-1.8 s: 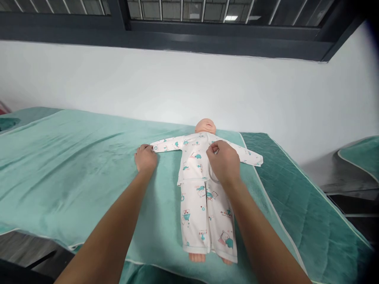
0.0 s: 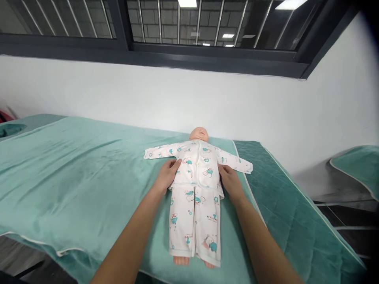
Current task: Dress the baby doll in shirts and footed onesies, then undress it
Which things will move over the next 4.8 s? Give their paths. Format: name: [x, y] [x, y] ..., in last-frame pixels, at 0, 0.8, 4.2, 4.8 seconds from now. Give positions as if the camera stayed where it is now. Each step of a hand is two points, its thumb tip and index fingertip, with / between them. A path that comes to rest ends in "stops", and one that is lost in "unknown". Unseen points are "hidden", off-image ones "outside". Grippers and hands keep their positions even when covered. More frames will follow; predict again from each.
baby doll: [197, 180] [198, 172] stops
white printed baby shirt: [198, 164] [199, 157] stops
bundle of white baby onesies: hidden hidden [328, 188] [265, 195]
left hand: [182, 159]/[182, 163] [178, 156]/[179, 157] outside [180, 167]/[189, 158]
right hand: [218, 164]/[215, 168] [221, 158]/[218, 161] outside [242, 177]/[236, 163]

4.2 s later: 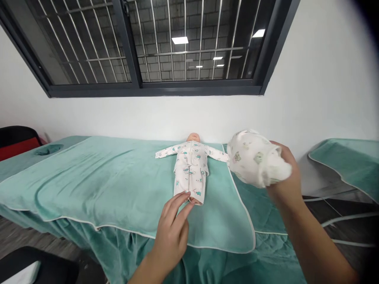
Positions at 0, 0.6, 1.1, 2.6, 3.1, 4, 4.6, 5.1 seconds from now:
bundle of white baby onesies: [256, 159] [243, 180] stops
left hand: [181, 219]/[195, 202] [177, 160]/[183, 154] [191, 141]/[194, 140] [190, 142]/[195, 140] [190, 142]/[195, 140] [188, 143]/[192, 142] [189, 146]/[193, 144] [189, 147]/[193, 144]
right hand: [255, 160]/[257, 144] [216, 163]/[213, 155] [196, 142]/[196, 141] [195, 143]/[192, 142] [195, 144]/[192, 142] [197, 144]/[194, 143] [195, 147]/[192, 147] [195, 147]/[192, 147]

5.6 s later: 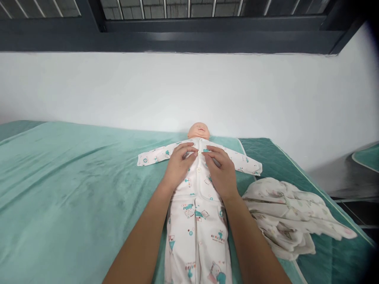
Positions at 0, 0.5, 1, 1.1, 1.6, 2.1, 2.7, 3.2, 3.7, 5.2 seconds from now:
left hand: [197, 153]/[200, 152] [196, 153]/[201, 152] [196, 154]/[202, 151] [196, 154]/[202, 151] [196, 153]/[202, 150] [196, 154]/[202, 151] [194, 154]/[202, 149] [194, 156]/[199, 154] [197, 170]/[199, 172] [198, 171]/[199, 169]
right hand: [208, 156]/[202, 155] [205, 158]/[199, 157] [207, 158]/[202, 152] [208, 157]/[202, 152] [211, 159]/[199, 152] [210, 160]/[200, 155] [202, 160]/[197, 151] [212, 154]/[209, 161] [202, 170]/[202, 169] [202, 168]/[201, 169]

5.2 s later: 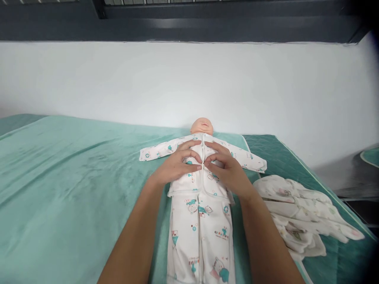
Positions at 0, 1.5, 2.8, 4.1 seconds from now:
white printed baby shirt: [202, 164] [183, 157] [173, 170] [171, 165]
left hand: [202, 167]/[202, 165] [183, 144]/[180, 144] [178, 147]/[183, 141] [164, 149]/[169, 142]
right hand: [206, 164]/[205, 165] [221, 148]/[225, 147] [223, 150]/[219, 142] [234, 152]/[229, 144]

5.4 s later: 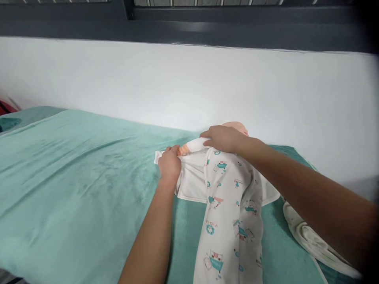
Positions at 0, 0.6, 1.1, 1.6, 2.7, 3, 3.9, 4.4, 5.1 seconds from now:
baby doll: [233, 197] [225, 199] [219, 194] [217, 192] [207, 190] [206, 190] [199, 186] [199, 188] [218, 194]
white printed baby shirt: [194, 174] [190, 177] [196, 174] [270, 186] [268, 180] [265, 180] [261, 178] [264, 177] [286, 194]
left hand: [172, 156]/[179, 147] [184, 154]/[188, 143] [182, 154]/[185, 143] [253, 149]/[250, 150] [243, 162]/[245, 157] [240, 160]/[242, 156] [239, 152]/[239, 146] [241, 154]/[241, 147] [227, 149]/[225, 138]
right hand: [206, 142]/[203, 141] [195, 144]/[192, 140] [251, 159]/[246, 152] [254, 155]/[251, 153] [262, 156]/[256, 158] [264, 156]/[258, 158] [270, 157]/[264, 156] [270, 159]/[266, 153] [248, 155]/[247, 141]

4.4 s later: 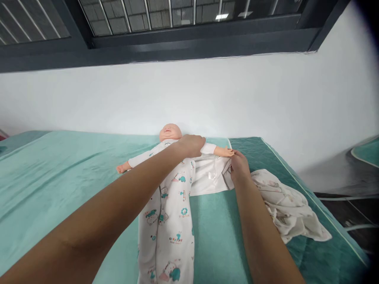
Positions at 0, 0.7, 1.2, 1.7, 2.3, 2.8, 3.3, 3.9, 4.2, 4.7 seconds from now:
baby doll: [167, 189] [173, 192] [173, 192] [173, 192] [173, 192] [173, 192] [173, 192] [173, 192] [173, 192] [175, 183]
white printed baby shirt: [210, 172] [193, 184] stops
white printed baby pants: [166, 211] [166, 211] [166, 211] [168, 217] [171, 227] [172, 231] [172, 231] [176, 229] [175, 229] [174, 216]
left hand: [198, 153]/[200, 147] [173, 152]/[175, 142] [158, 164]/[163, 154] [159, 168]/[164, 169] [177, 180]/[166, 177] [174, 179]/[164, 181] [153, 183]/[154, 189] [152, 192]/[156, 187] [152, 189]/[155, 187] [153, 182]/[154, 178]
right hand: [227, 154]/[226, 149] [195, 155]/[198, 143] [187, 163]/[181, 154] [188, 165]/[186, 168] [178, 178]/[185, 177] [178, 181]/[187, 183] [189, 184]/[197, 182] [196, 197]/[199, 184] [189, 193]/[200, 189] [188, 182]/[201, 187]

